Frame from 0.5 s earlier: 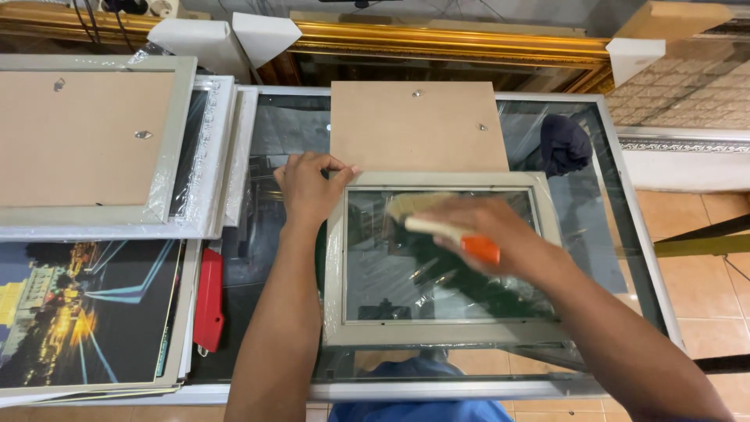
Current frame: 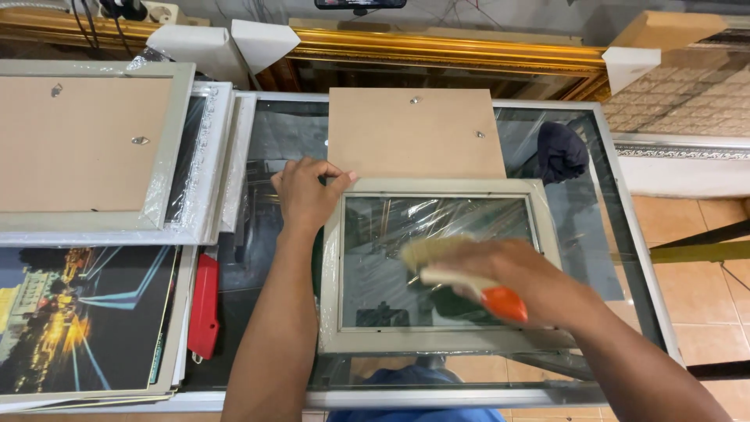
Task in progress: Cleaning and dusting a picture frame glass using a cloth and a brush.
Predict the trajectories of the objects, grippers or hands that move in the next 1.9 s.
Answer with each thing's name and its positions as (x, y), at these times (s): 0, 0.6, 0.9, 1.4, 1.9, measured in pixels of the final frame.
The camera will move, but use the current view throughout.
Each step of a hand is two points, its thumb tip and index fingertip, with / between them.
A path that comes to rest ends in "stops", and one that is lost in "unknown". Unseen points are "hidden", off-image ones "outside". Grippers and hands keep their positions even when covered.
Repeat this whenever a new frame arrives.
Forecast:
cream paintbrush with orange handle tip: (457, 279) (518, 321) (548, 242) (423, 287) (631, 322)
right hand: (458, 287)/(427, 274) (518, 345)/(480, 332) (537, 254)/(516, 233) (398, 292)/(392, 250) (604, 325)/(597, 289)

